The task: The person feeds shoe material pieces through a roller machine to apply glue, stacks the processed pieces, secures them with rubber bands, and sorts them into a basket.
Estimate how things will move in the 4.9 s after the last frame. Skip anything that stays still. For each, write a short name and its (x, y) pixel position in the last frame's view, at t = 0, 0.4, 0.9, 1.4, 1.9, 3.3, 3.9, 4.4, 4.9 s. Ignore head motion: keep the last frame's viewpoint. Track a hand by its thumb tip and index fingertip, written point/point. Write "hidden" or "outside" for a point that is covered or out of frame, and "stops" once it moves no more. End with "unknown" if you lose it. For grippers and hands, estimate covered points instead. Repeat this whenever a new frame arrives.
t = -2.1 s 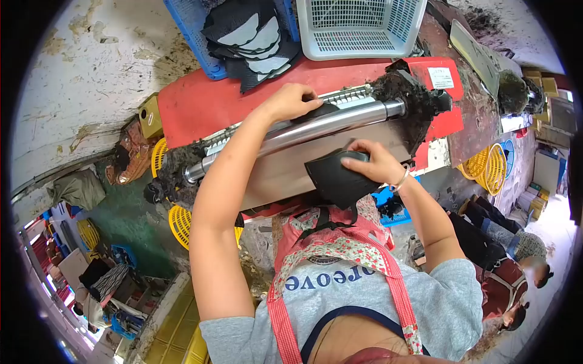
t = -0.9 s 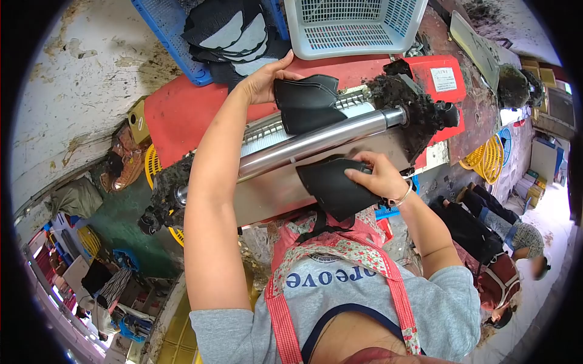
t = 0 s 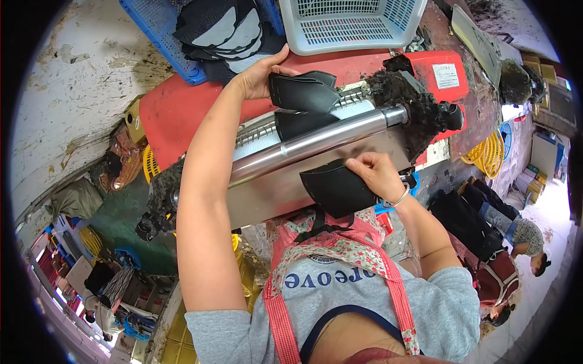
stack of black shoe pieces: (303, 93) (301, 92) (301, 93) (300, 94) (300, 96) (225, 44) (319, 34) (330, 42) (314, 48)
left hand: (285, 45)/(297, 77) (281, 45)/(295, 76) (280, 46)/(295, 77) (274, 45)/(294, 78) (284, 81)/(294, 79) (197, 58)/(205, 48) (298, 30)/(305, 27) (314, 30)/(319, 27) (300, 39)/(301, 35)
right hand: (346, 163)/(353, 169) (344, 168)/(347, 167) (342, 166)/(352, 165) (352, 177)/(357, 165) (341, 209)/(345, 205) (337, 214)/(339, 209) (341, 204)/(342, 200) (351, 201)/(351, 198) (339, 200)/(337, 188)

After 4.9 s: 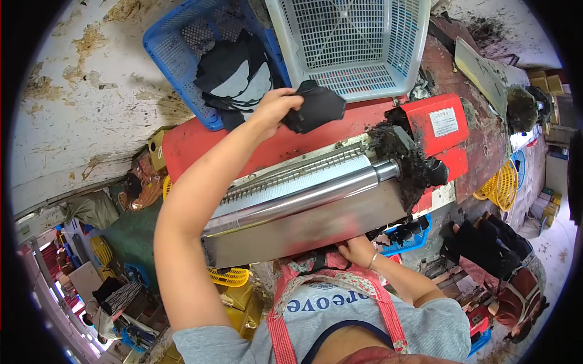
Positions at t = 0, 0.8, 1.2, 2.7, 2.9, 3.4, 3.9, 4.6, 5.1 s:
stack of black shoe pieces: (315, 107) (337, 71) hidden (331, 71) stops
stack of black shoe pieces: hidden hidden (330, 246) (332, 250) (335, 242) (334, 238) (329, 237) (328, 234) (333, 234)
left hand: (300, 102)/(303, 96) (325, 91)/(335, 76) (329, 246)/(335, 238) (297, 239)/(278, 222) (309, 176)/(306, 173) (299, 122)/(311, 140) (298, 111)/(309, 137) stops
right hand: (339, 246)/(338, 235) (351, 245)/(353, 240) (356, 241)/(359, 235) (338, 242)/(341, 236) (337, 228)/(341, 229) (338, 221)/(349, 220) (339, 224)/(345, 218) stops

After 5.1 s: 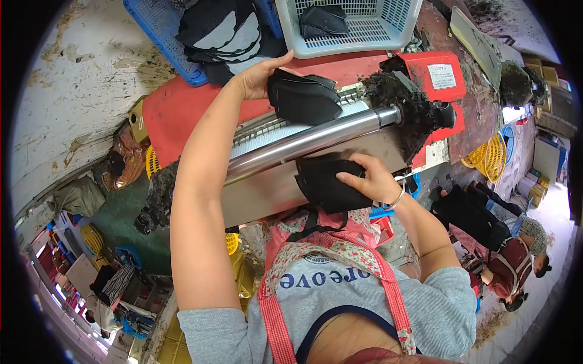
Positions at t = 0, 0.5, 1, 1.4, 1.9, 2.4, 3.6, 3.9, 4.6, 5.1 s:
stack of black shoe pieces: (304, 97) (302, 93) (303, 97) (302, 94) (301, 98) (305, 93) (320, 30) stops
thin stack of black shoe pieces: hidden hidden hidden hidden hidden hidden hidden (310, 200) (282, 199) (272, 232)
left hand: (291, 51)/(302, 80) (289, 49)/(300, 78) (288, 49)/(300, 79) (289, 48)/(302, 78) (286, 49)/(298, 76) (287, 90)/(302, 76) (282, 178)/(272, 162) (247, 248)/(251, 250) (252, 235)/(251, 236) (219, 226)/(217, 231)
right hand: (340, 176)/(346, 171) (338, 168)/(346, 170) (338, 175)/(346, 169) (338, 173)/(343, 167) (351, 172)/(354, 163) (342, 209)/(342, 204) (334, 222)/(334, 216) (298, 221)/(299, 217) (289, 200)/(283, 190) (279, 236)/(279, 231)

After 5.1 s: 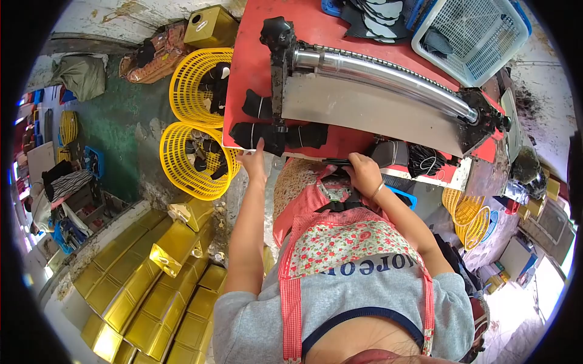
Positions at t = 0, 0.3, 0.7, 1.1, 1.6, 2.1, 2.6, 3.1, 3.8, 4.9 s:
thick bundle of black shoe pieces: (257, 137) (259, 150) (300, 168) (326, 182) (355, 157) (374, 175) (366, 165) (393, 160) (439, 149) (432, 156)
thin stack of black shoe pieces: (338, 163) (308, 166) (305, 182) hidden hidden hidden hidden hidden hidden hidden
small stack of black shoe pieces: hidden hidden hidden (345, 141) (380, 181) (367, 167) (422, 164) (443, 168) hidden hidden
left hand: (260, 140)/(247, 148) (265, 149)/(263, 143) (315, 193)/(306, 171) (327, 205)/(322, 175) (360, 187)/(356, 159) (366, 205)/(377, 174) (365, 185)/(368, 156) (391, 185)/(392, 151) (435, 218)/(441, 159) (428, 104)/(430, 97)
right hand: (345, 168)/(351, 162) (318, 178)/(318, 164) (318, 181)/(309, 166) (353, 145)/(353, 133) (388, 182)/(390, 162) (368, 166)/(373, 152) (427, 167)/(411, 154) (449, 175)/(433, 156) (433, 168)/(416, 147) (439, 180)/(417, 150)

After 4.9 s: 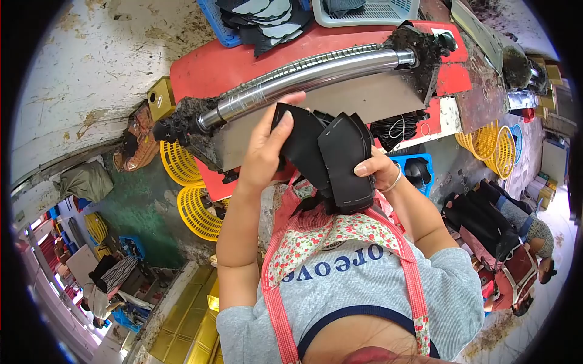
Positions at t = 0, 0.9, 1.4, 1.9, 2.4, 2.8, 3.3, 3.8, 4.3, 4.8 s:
thick bundle of black shoe pieces: (326, 157) (322, 185) (319, 197) (350, 162) (371, 154) (370, 161) (352, 150) (350, 152) (368, 182) (369, 120)
left hand: (285, 113)/(298, 96) (301, 173)/(301, 145) (310, 196)/(302, 173) (348, 166)/(323, 148) (329, 157)/(324, 143) (343, 153)/(340, 148) (347, 151)/(328, 135) (339, 168)/(325, 148) (364, 187)/(360, 165) (348, 107)/(340, 94)
right hand: (360, 170)/(330, 148) (326, 203)/(300, 183) (321, 206)/(314, 179) (360, 161)/(348, 137) (392, 155)/(373, 132) (392, 161)/(375, 137) (361, 157)/(370, 134) (359, 159)/(363, 144) (386, 188)/(366, 167) (379, 116)/(378, 112)

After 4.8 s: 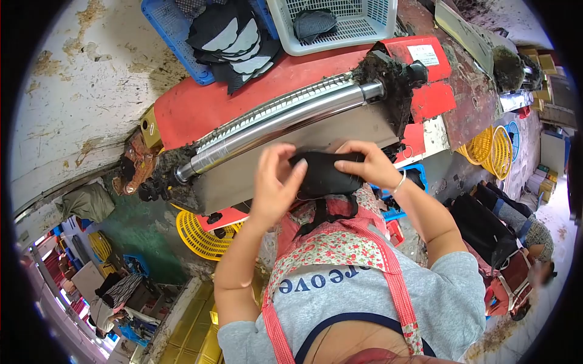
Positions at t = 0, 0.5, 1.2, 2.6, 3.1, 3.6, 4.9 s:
thick bundle of black shoe pieces: (326, 174) (333, 157) (331, 150) (346, 167) (340, 164) (334, 153) (329, 152)
stack of black shoe pieces: hidden (297, 98) (298, 77) (295, 80) (300, 80) (312, 68) (304, 73)
left hand: (302, 165)/(294, 152) (310, 79)/(311, 89) (286, 49)/(298, 69) (281, 57)/(295, 73) (287, 58)/(297, 73) (292, 44)/(300, 55) (284, 43)/(300, 64)
right hand: (338, 167)/(338, 161) (338, 142)/(343, 141) (342, 135)/(350, 137) (354, 156)/(342, 144) (352, 156)/(343, 129) (340, 140)/(349, 142) (333, 139)/(343, 140)

